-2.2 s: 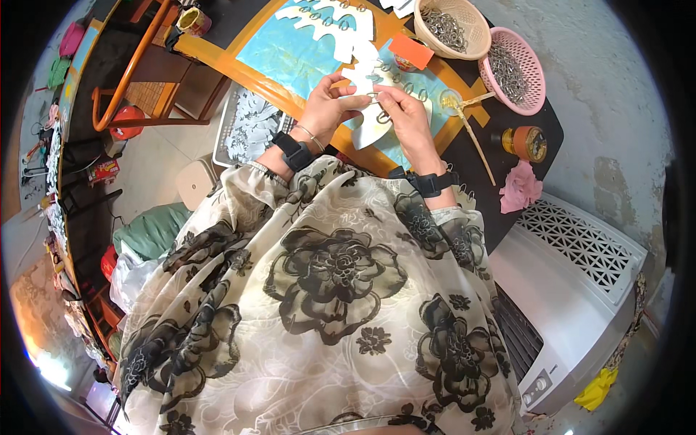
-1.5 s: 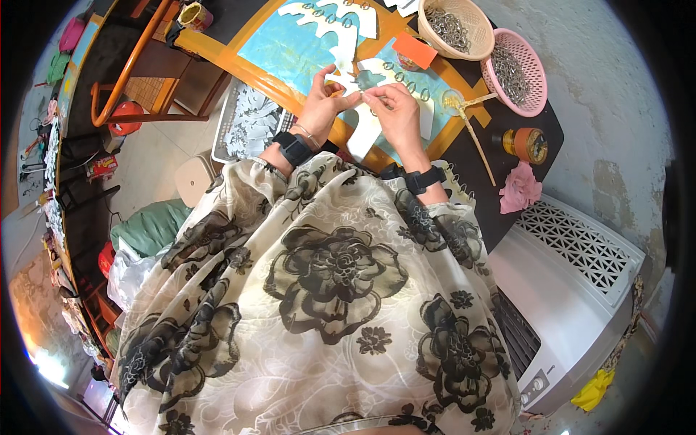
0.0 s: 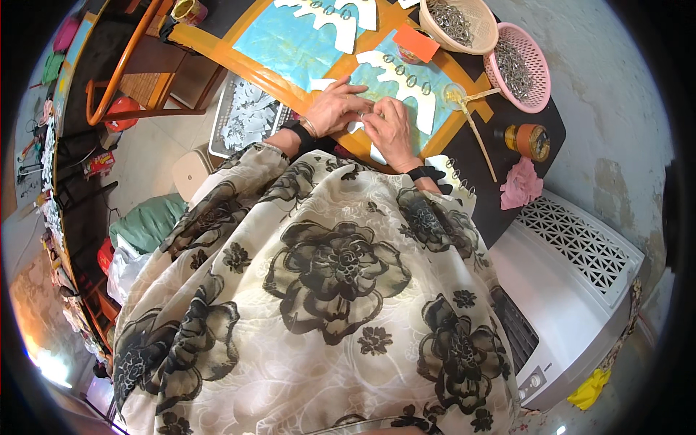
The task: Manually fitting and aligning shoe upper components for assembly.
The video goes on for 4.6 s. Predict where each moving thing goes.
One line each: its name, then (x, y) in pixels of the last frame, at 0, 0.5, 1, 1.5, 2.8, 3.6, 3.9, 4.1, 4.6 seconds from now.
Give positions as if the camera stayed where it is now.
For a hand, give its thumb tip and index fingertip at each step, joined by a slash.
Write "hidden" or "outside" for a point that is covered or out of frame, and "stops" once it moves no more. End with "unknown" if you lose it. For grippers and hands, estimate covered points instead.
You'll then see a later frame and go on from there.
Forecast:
white scalloped shoe upper piece with metal rings: (355, 120) (354, 119) (355, 119) (356, 118) (356, 118) (353, 112) (351, 118) (349, 118) (344, 105)
left hand: (359, 120)/(366, 111) (356, 119)/(358, 116) (346, 128)/(356, 122) (345, 130)/(355, 120) (342, 130)/(359, 120) (341, 131)/(357, 120) (356, 114)/(356, 106) (358, 112)/(354, 107) (354, 113)/(351, 104)

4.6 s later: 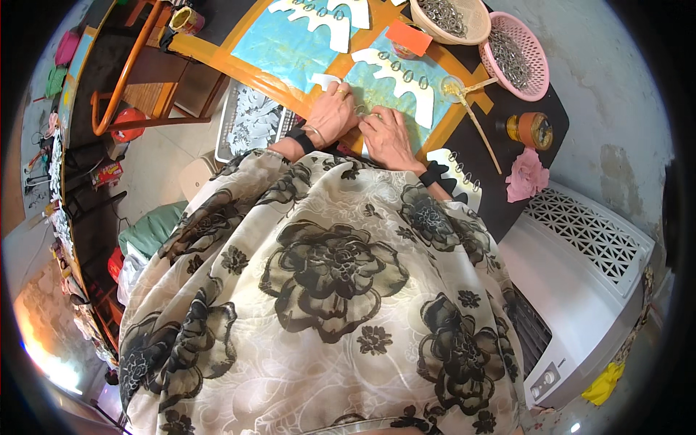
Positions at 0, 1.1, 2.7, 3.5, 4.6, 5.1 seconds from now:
white scalloped shoe upper piece with metal rings: (341, 104) (339, 103) (358, 125) (352, 138) (322, 124) (348, 122)
left hand: (351, 112)/(348, 103) (351, 110)/(348, 104) (360, 117)/(364, 112) (341, 146)/(356, 137) (304, 117)/(294, 104) (343, 118)/(344, 113)
right hand: (366, 133)/(362, 123) (364, 136)/(360, 123) (372, 143)/(366, 122) (371, 156)/(365, 141) (337, 145)/(332, 134) (356, 152)/(355, 136)

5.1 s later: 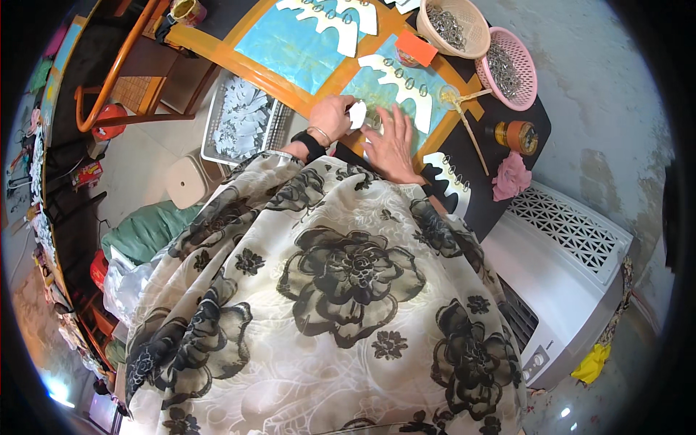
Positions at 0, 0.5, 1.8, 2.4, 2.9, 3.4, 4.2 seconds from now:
white scalloped shoe upper piece with metal rings: (358, 116) (366, 115) (359, 99) (361, 82) (358, 75) (357, 76) (361, 80)
left hand: (354, 112)/(355, 108) (368, 110)/(363, 92) (353, 77)/(353, 76) (375, 98)/(372, 84) (372, 87)/(362, 68) (367, 88)/(355, 66) (367, 93)/(360, 75)
right hand: (365, 146)/(364, 131) (371, 113)/(376, 117) (379, 99)/(372, 100) (381, 79)/(373, 77) (386, 78)/(375, 75) (378, 82)/(378, 82) (380, 89)/(384, 84)

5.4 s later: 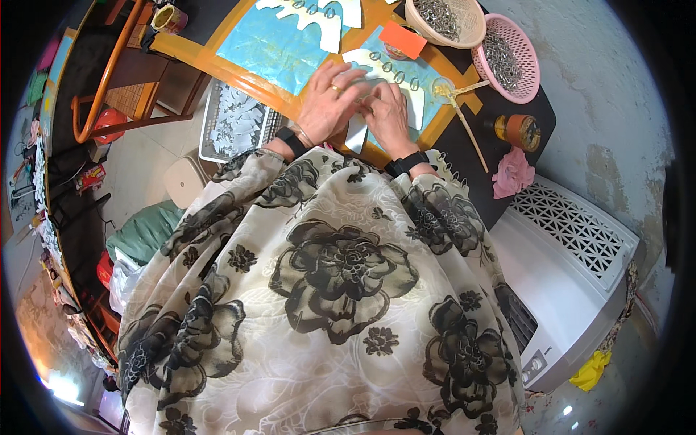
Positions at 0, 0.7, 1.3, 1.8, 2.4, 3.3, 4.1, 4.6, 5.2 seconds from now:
white scalloped shoe upper piece with metal rings: (355, 109) (357, 109) (357, 110) (357, 108) (358, 108) (358, 108) (362, 109) (363, 106) (369, 112)
left hand: (355, 106)/(368, 92) (361, 113)/(368, 96) (359, 113)/(364, 102) (360, 114)/(359, 100) (362, 115)/(368, 109) (359, 118)/(370, 116) (357, 123)/(377, 116) (358, 125)/(377, 116) (366, 109)/(375, 105)
right hand: (364, 111)/(364, 108) (368, 112)/(369, 110) (371, 116)/(369, 107) (372, 114)/(372, 112) (381, 119)/(378, 114) (386, 117)/(383, 114) (395, 123)/(387, 116) (398, 121)/(388, 109) (393, 126)/(388, 113)

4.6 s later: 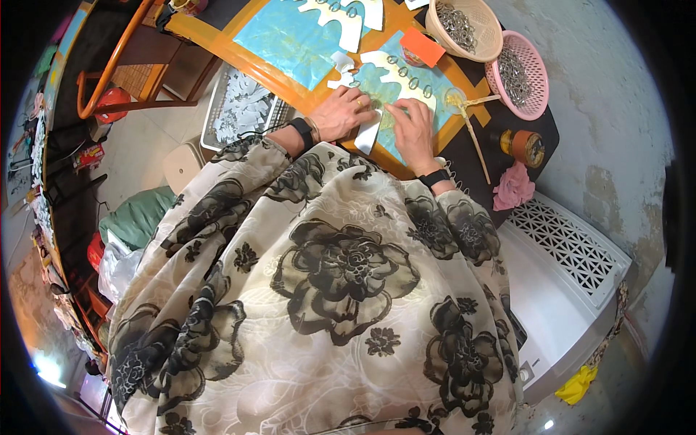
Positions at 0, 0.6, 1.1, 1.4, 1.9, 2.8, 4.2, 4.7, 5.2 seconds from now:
left hand: (355, 121)/(375, 113) (364, 105)/(374, 102) (365, 110)/(368, 107) (365, 110)/(368, 110) (362, 111)/(373, 111) (350, 115)/(359, 111) (359, 107)/(356, 95) (351, 104)/(349, 89) (350, 100)/(351, 90)
right hand: (395, 119)/(386, 107) (389, 124)/(385, 111) (387, 126)/(382, 111) (389, 128)/(385, 113) (390, 130)/(385, 115) (381, 136)/(368, 115) (375, 138)/(365, 114) (372, 136)/(363, 112) (371, 133)/(361, 111)

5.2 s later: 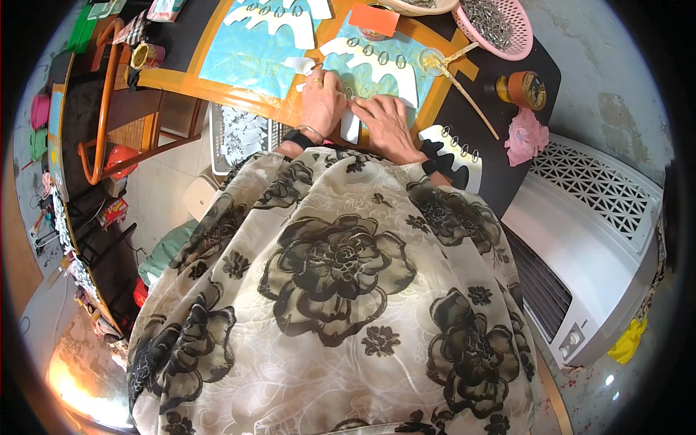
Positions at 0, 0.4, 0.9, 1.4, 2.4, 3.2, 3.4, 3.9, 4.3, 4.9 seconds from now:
left hand: (340, 96)/(337, 86) (336, 97)/(339, 92) (332, 105)/(340, 92) (341, 102)/(340, 97) (332, 102)/(337, 98) (329, 113)/(335, 104) (326, 118)/(334, 106) (348, 125)/(356, 106) (353, 131)/(359, 108) (352, 131)/(357, 107)
right hand: (369, 124)/(353, 104) (368, 117)/(355, 101) (350, 104)/(349, 99) (352, 102)/(352, 100) (354, 105)/(349, 102) (357, 114)/(350, 106) (359, 116)/(352, 106) (373, 117)/(366, 109) (360, 89)/(358, 87) (358, 92)/(360, 84)

